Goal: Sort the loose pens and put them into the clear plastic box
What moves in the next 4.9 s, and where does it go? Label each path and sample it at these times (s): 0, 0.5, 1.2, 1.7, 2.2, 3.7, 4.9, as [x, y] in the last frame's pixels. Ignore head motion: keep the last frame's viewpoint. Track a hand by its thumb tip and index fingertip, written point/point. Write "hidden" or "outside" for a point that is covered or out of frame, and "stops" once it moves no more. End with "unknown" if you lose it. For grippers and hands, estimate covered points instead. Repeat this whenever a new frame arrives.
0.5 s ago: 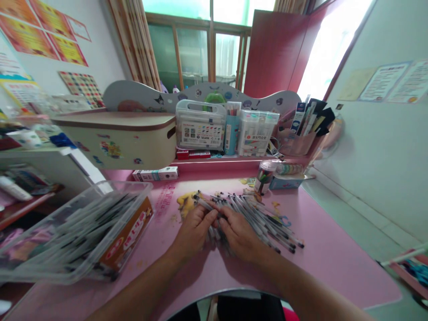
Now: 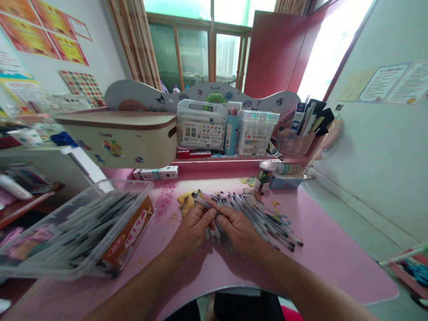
translucent gray gel pen: [208, 207] [208, 228] [203, 208] [202, 208] [202, 207] [199, 207] [207, 224]
left hand: [217, 209]/[218, 211] [216, 215]/[221, 208] [214, 209]/[216, 205] [212, 206]/[213, 205] [211, 205]/[212, 204] [203, 199]/[205, 205] [210, 212]/[214, 210]

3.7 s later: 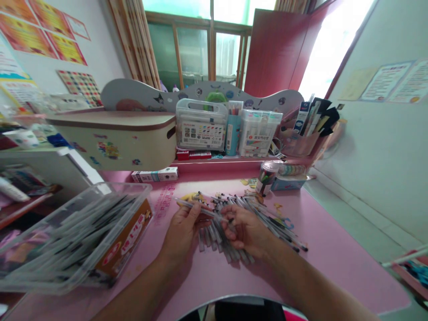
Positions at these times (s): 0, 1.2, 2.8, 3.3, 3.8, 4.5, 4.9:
translucent gray gel pen: [199, 210] [208, 228] hidden hidden hidden hidden hidden
translucent gray gel pen: hidden hidden [199, 229] [199, 229] [199, 229] [195, 216] [200, 219]
left hand: [204, 202]/[206, 208] [211, 215]/[215, 214] unknown
right hand: [230, 224]/[226, 214] [233, 226]/[225, 216] [232, 219]/[221, 209] [230, 222]/[218, 213] [233, 218]/[221, 210] [231, 222]/[219, 211] [224, 224]/[216, 215]

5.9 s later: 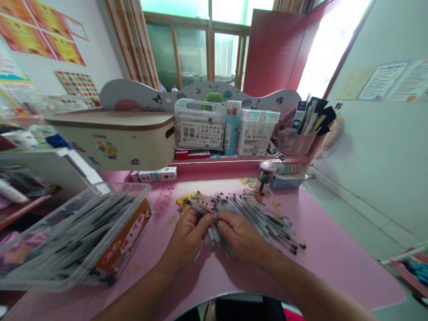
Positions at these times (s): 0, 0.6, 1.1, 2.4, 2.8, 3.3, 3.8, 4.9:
translucent gray gel pen: [203, 212] [203, 214] [201, 216] [198, 213] [198, 212] [199, 212] [199, 213] [193, 208]
left hand: [215, 213]/[212, 216] [212, 218]/[211, 220] [207, 215]/[207, 218] [208, 211]/[210, 208] [204, 207]/[208, 208] [206, 208]/[208, 209] [205, 208]/[207, 210] [187, 198]/[195, 202]
right hand: [217, 222]/[214, 234] [213, 225]/[216, 239] [212, 224]/[207, 235] [224, 204]/[228, 219] [222, 211]/[222, 209] [222, 208]/[223, 221] [220, 209]/[224, 225] [216, 221]/[222, 227]

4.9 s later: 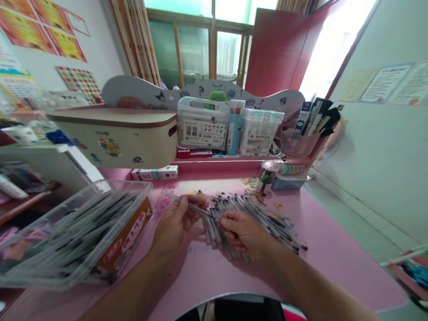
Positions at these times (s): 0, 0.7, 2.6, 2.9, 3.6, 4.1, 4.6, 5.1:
translucent gray gel pen: [195, 208] [207, 217] hidden hidden hidden hidden hidden hidden
translucent gray gel pen: hidden hidden [205, 224] [205, 224] [205, 224] [203, 223] [200, 219] [204, 210]
left hand: [189, 198]/[197, 201] [207, 208]/[210, 214] unknown
right hand: [218, 221]/[224, 227] [214, 224]/[214, 226] [226, 224]/[217, 214] [226, 224]/[218, 214] [226, 224]/[218, 214] [226, 224]/[217, 216] [226, 223]/[219, 211] [221, 222]/[213, 225]

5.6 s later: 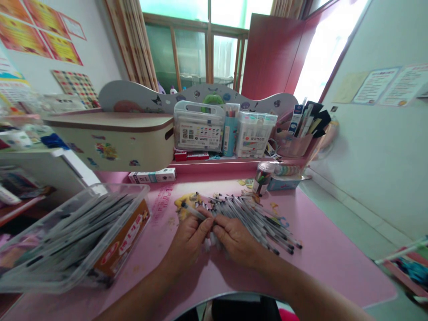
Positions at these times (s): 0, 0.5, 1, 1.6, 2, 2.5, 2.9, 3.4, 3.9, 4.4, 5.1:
translucent gray gel pen: [203, 218] [204, 222] [198, 235] [202, 216] [199, 214] [197, 214] [197, 214] [197, 214] [194, 210] [191, 214] [200, 222]
left hand: [212, 218]/[210, 230] [210, 214]/[210, 219] [209, 223]/[212, 225] [210, 212]/[212, 212] [205, 209]/[208, 211] [206, 209]/[207, 211] [204, 208]/[207, 211] [204, 208]/[207, 211] [197, 204]/[202, 209] [181, 200]/[186, 196] [204, 209]/[205, 217]
right hand: [211, 227]/[197, 215] [222, 214]/[214, 212] [221, 207]/[228, 227] [227, 202]/[228, 224] [221, 212]/[222, 215] [223, 208]/[220, 220] [222, 208]/[224, 225] [218, 212]/[222, 223] [221, 219]/[224, 218] [225, 235]/[233, 240] [221, 228]/[219, 221]

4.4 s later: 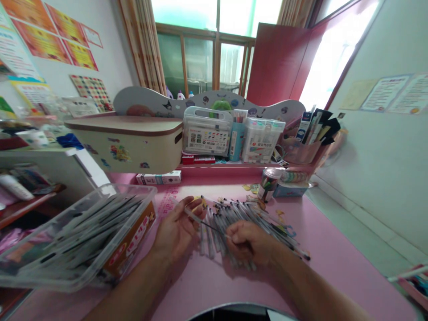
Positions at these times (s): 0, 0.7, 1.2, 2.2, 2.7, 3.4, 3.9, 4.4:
translucent gray gel pen: [197, 218] [207, 227] [213, 236] hidden hidden hidden hidden hidden
left hand: [187, 204]/[192, 200] [210, 215]/[211, 222] [216, 223]/[219, 217] unknown
right hand: [231, 243]/[239, 248] [227, 235]/[225, 228] [223, 231]/[212, 218] [235, 220]/[229, 212] [243, 212]/[236, 205] [243, 217]/[246, 222] [231, 230]/[230, 231] [217, 233]/[212, 243]

